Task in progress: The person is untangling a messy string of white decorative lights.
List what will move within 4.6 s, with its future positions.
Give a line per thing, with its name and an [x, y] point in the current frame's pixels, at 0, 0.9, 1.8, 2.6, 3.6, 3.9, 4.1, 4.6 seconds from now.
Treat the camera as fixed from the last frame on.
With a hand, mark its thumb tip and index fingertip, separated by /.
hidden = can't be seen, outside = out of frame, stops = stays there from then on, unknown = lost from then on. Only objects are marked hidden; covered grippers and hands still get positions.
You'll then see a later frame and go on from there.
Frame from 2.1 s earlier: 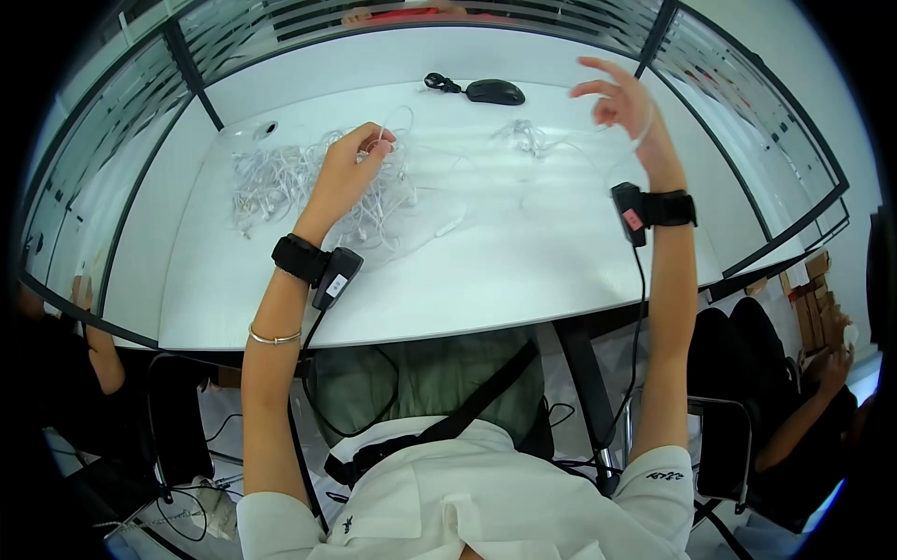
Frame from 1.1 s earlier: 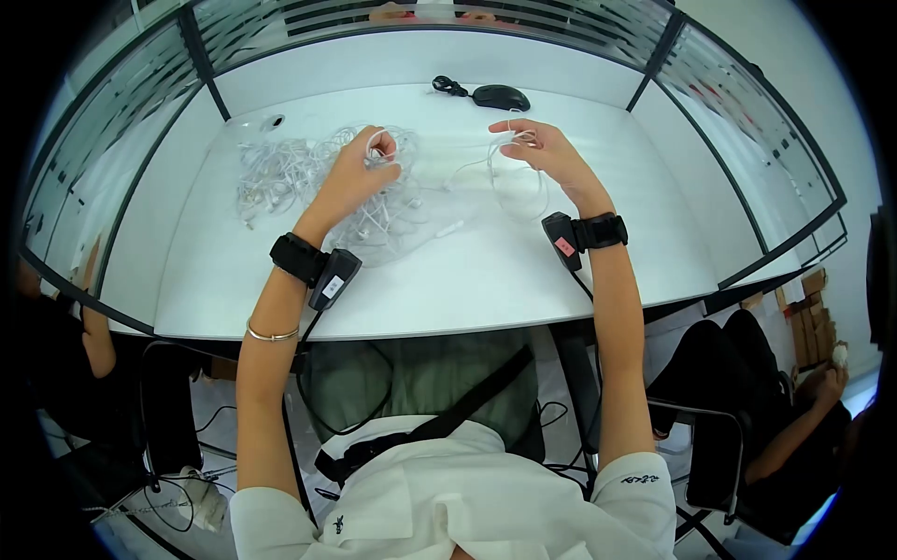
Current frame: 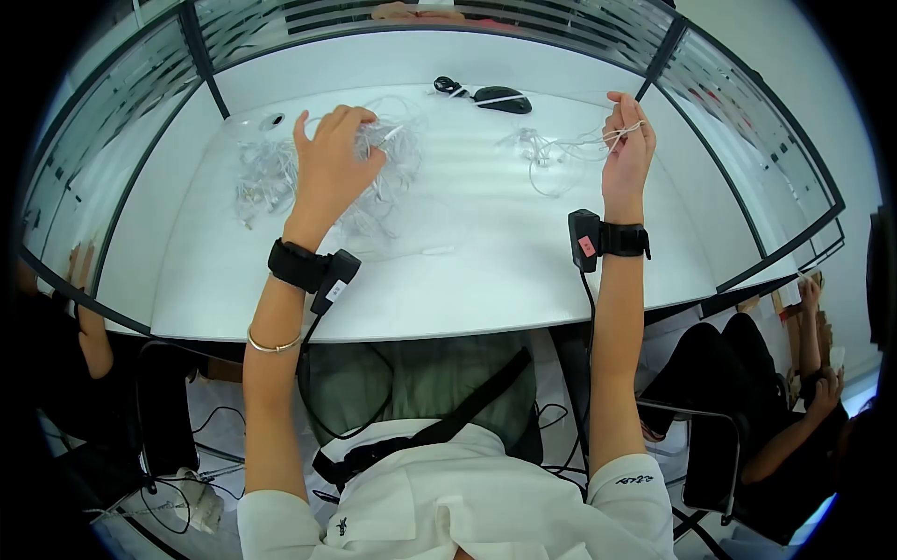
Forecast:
white earphone cable: [605, 139] [548, 168] [572, 146] [577, 147] [451, 172] [434, 173] [438, 169] [489, 99]
tangled bunch of white cables: [373, 175] [362, 174] [359, 165] [369, 163] [382, 167] [381, 166] [384, 164] [380, 156]
left hand: [370, 148]/[374, 123] [379, 172]/[385, 151] [363, 157]/[360, 145] [308, 127]/[315, 110] [391, 193]/[395, 137] [387, 197]/[383, 128] [380, 181]/[373, 124] [359, 153]/[358, 123]
right hand: [627, 97]/[605, 93] [532, 137]/[523, 152] [598, 105]/[593, 126] [569, 122]/[571, 125] [445, 189]/[453, 173] [426, 184]/[434, 167] [429, 175]/[436, 164] [479, 98]/[490, 98]

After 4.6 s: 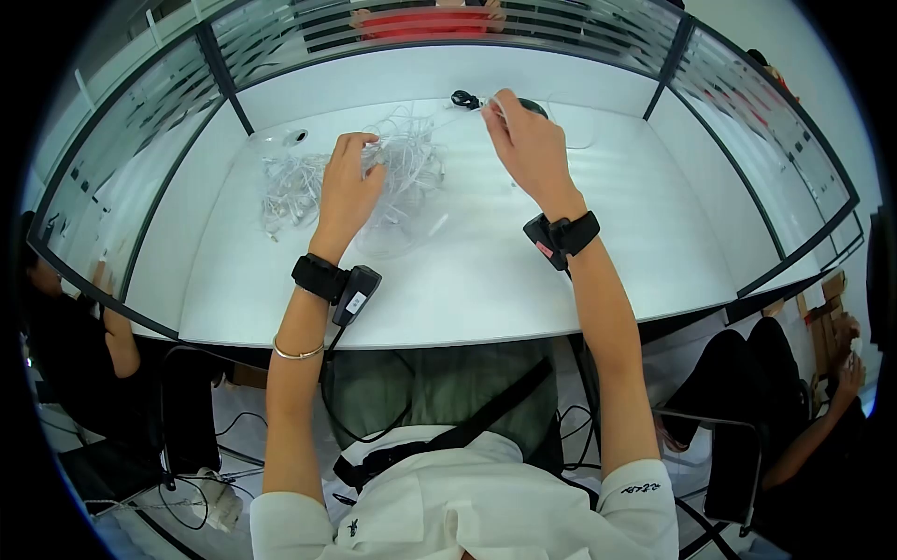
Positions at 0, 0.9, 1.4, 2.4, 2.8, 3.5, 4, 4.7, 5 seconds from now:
white earphone cable: [498, 112] [591, 104] [518, 146] [443, 240] [428, 253] [457, 241] [463, 252] [451, 217] [451, 198]
tangled bunch of white cables: [397, 171] [378, 172] stops
left hand: [377, 168]/[375, 139] [357, 139]/[347, 111] [484, 151]/[489, 145] [196, 187]/[199, 220] [188, 210]/[190, 237] [159, 244]/[165, 258] [220, 241]/[220, 253] [425, 239]/[423, 224] [436, 201]/[428, 161]
right hand: [487, 111]/[499, 111] [586, 78]/[580, 89] [510, 120]/[502, 134] [490, 181]/[487, 189] [470, 257]/[465, 234] [556, 245]/[548, 241] [551, 259]/[548, 247] [473, 214]/[480, 208] [468, 194]/[472, 197]

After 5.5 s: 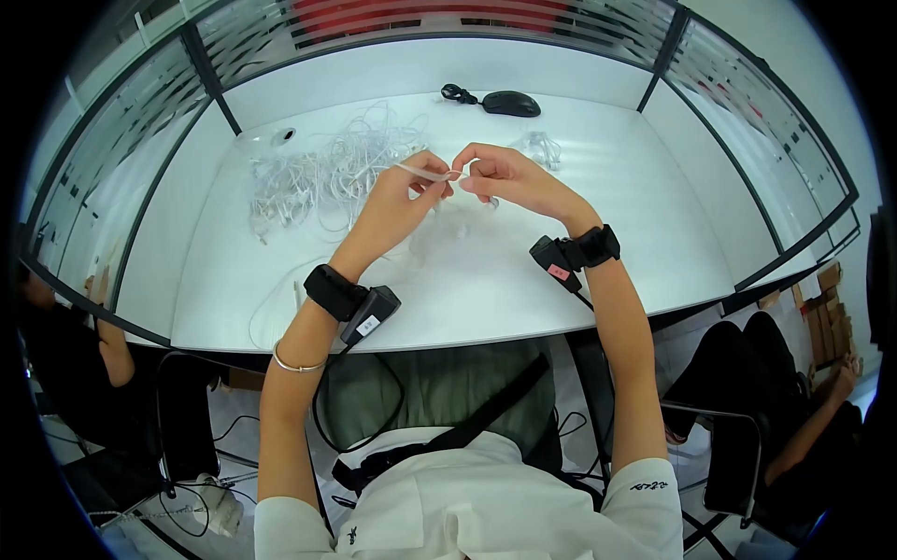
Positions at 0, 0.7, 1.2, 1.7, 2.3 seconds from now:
white earphone cable: [440, 178] [430, 203] [412, 198] [397, 173] [323, 151]
left hand: [445, 183]/[448, 176] [450, 190]/[450, 191] [406, 159]/[443, 144] [346, 128]/[409, 119] [261, 139]/[279, 136]
right hand: [465, 183]/[460, 180] [464, 159]/[457, 155] [497, 125]/[489, 118] [546, 107]/[537, 104] [645, 114]/[649, 108]

